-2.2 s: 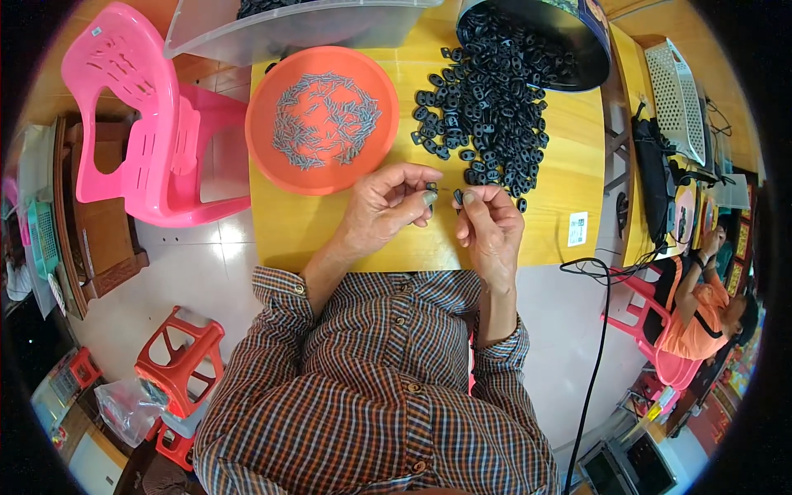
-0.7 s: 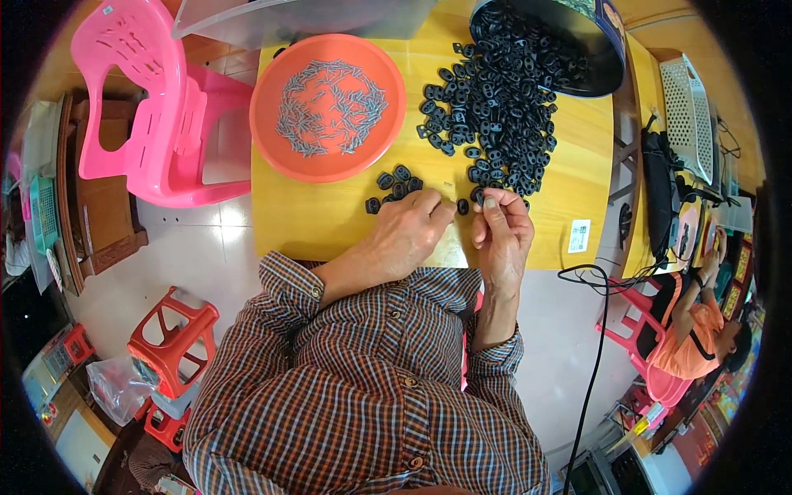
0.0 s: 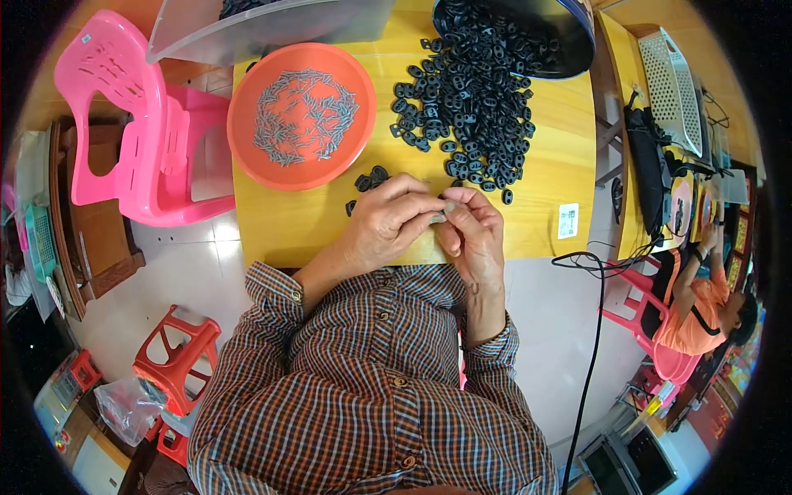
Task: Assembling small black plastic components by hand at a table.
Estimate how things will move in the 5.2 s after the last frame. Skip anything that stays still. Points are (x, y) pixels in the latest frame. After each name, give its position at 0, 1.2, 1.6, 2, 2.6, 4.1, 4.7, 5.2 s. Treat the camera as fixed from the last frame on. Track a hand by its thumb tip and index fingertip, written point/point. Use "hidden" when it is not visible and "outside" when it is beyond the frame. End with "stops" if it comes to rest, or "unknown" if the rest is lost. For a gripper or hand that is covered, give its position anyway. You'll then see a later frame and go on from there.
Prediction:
black oval plastic buckle: hidden (438, 198) (429, 202) (415, 183) (423, 201) hidden hidden hidden
left hand: (429, 213)/(441, 200) (424, 201)/(431, 196) (421, 208)/(431, 195) (408, 194)/(418, 175) (410, 209)/(422, 183) (416, 189)/(417, 180) (414, 193)/(416, 185) (458, 208)/(461, 203)
right hand: (453, 203)/(451, 195) (450, 204)/(443, 210) (438, 211)/(438, 212) (443, 198)/(446, 193) (433, 208)/(435, 195) (470, 200)/(464, 203) (467, 198)/(461, 201) (479, 196)/(476, 193)

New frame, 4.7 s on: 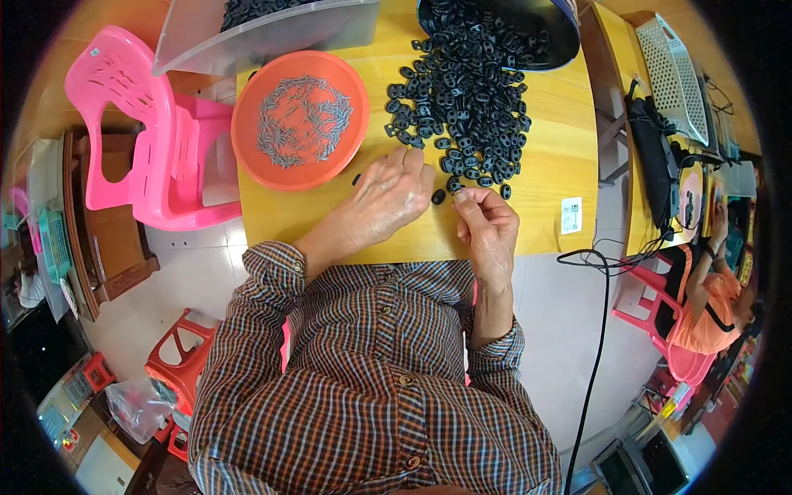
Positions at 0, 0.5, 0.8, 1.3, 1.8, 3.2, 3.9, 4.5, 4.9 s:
small black plastic insert: hidden hidden hidden (467, 195) (483, 191) (468, 187) (465, 189) (461, 192) (459, 193)
left hand: (411, 190)/(412, 183) (453, 202)/(456, 197) (459, 201)/(461, 201) (454, 192)/(461, 183) (467, 196)/(472, 204) (451, 187)/(458, 185) (450, 185)/(455, 185) (447, 188)/(447, 191) (448, 189)/(447, 192)
right hand: (463, 193)/(458, 196) (474, 190)/(471, 187) (480, 193)/(478, 188) (485, 195)/(481, 190) (481, 201)/(486, 196) (480, 193)/(468, 198) (471, 197)/(465, 198) (465, 200)/(465, 205) (461, 200)/(460, 203)

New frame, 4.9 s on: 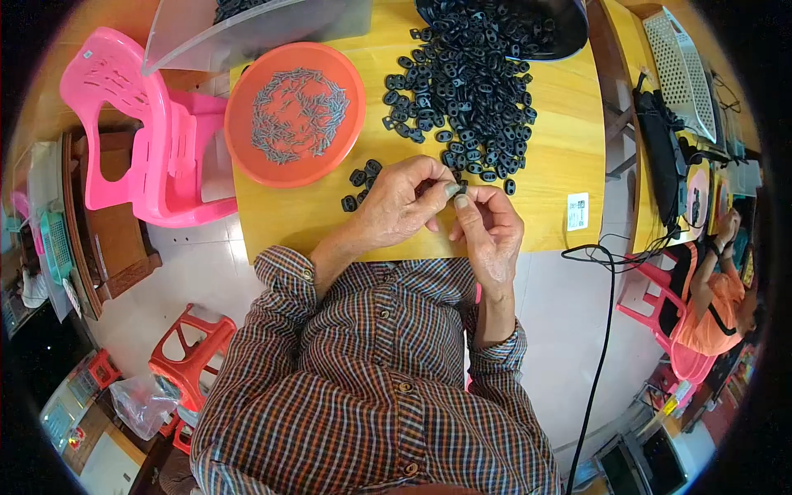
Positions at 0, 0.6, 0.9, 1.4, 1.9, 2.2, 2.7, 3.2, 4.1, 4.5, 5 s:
left hand: (449, 186)/(448, 188) (447, 189)/(450, 187) (447, 185)/(448, 185) (448, 186)/(453, 188) (373, 166)/(376, 154) (372, 153)/(369, 147) (406, 146)/(415, 131) (402, 144)/(406, 135) (501, 456)/(518, 457) unknown
right hand: (463, 197)/(462, 199) (470, 194)/(464, 199) (467, 193)/(463, 198) (469, 193)/(465, 199) (479, 188)/(476, 196) stops

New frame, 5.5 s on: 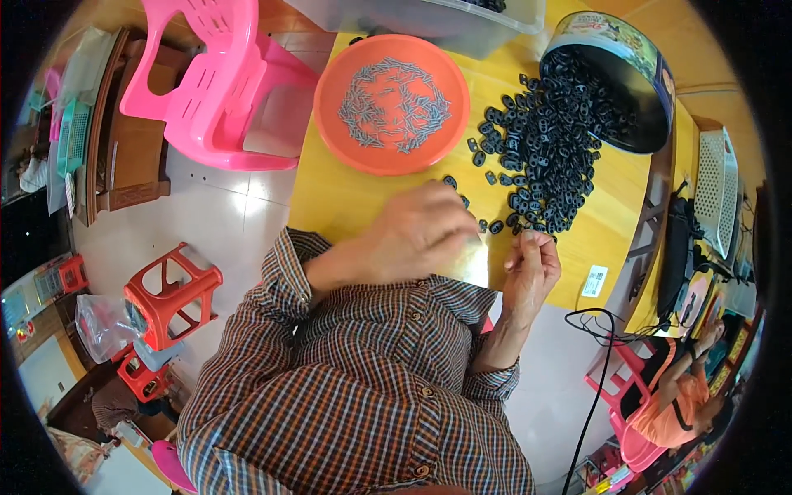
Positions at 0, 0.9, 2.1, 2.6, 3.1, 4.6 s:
small black plastic insert: hidden hidden (479, 186) (467, 185) (460, 185) (414, 129)
left hand: (465, 236)/(472, 230) (379, 138)/(375, 133) (372, 133)/(369, 125) (383, 144)/(379, 138) (386, 142)/(383, 132) (399, 141)/(398, 130)
right hand: (531, 234)/(527, 238) (531, 231)/(526, 236) (482, 193)/(482, 200) (471, 191)/(471, 198) (460, 190)/(463, 197) (419, 137)/(420, 136)

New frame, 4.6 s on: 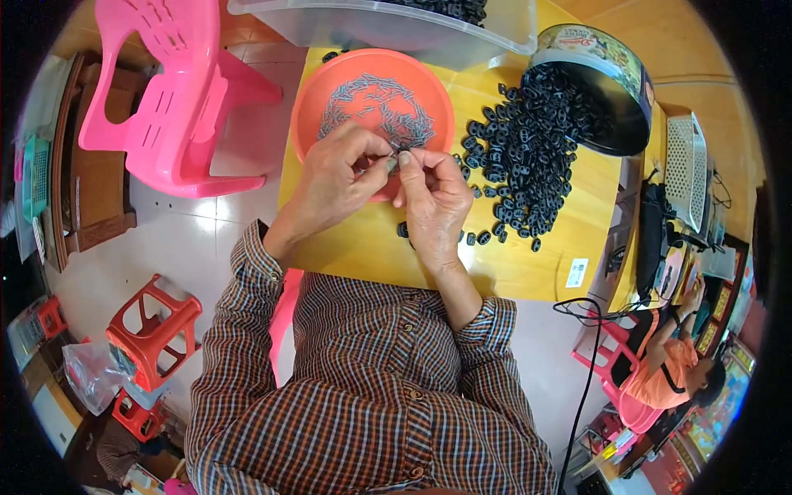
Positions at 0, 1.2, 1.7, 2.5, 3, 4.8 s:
small black plastic insert: (400, 151) (498, 222) (507, 223) hidden hidden hidden
left hand: (385, 164)/(384, 153) (456, 190)/(456, 178) (484, 213)/(494, 199) (485, 223)/(502, 207) stops
right hand: (406, 159)/(406, 158) (500, 226)/(499, 229) (512, 229)/(508, 230) stops

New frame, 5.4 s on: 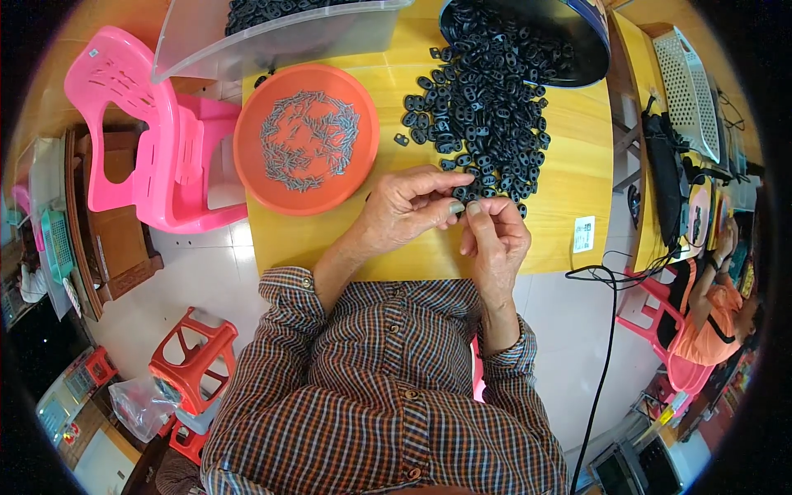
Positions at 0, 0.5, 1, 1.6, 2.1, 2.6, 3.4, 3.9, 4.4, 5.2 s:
black oval plastic buckle: (460, 194) (460, 199) (458, 202) (459, 210) (460, 208) (459, 205) (459, 208) (458, 211) stops
left hand: (450, 205)/(468, 180) (451, 213)/(468, 186) (447, 210)/(466, 186) (449, 221)/(470, 197) (451, 221)/(468, 197) (449, 217)/(467, 193) (449, 221)/(469, 197) (449, 222)/(467, 198) (448, 228)/(469, 203) (450, 230)/(469, 211)
right hand: (476, 206)/(475, 211) (471, 210)/(471, 214) (471, 210)/(464, 215) (469, 216)/(468, 219) (471, 215)/(468, 219) (470, 214)/(469, 218) (471, 214)/(467, 218) (472, 216)/(465, 217) (471, 219)/(467, 223) (473, 215)/(470, 227)

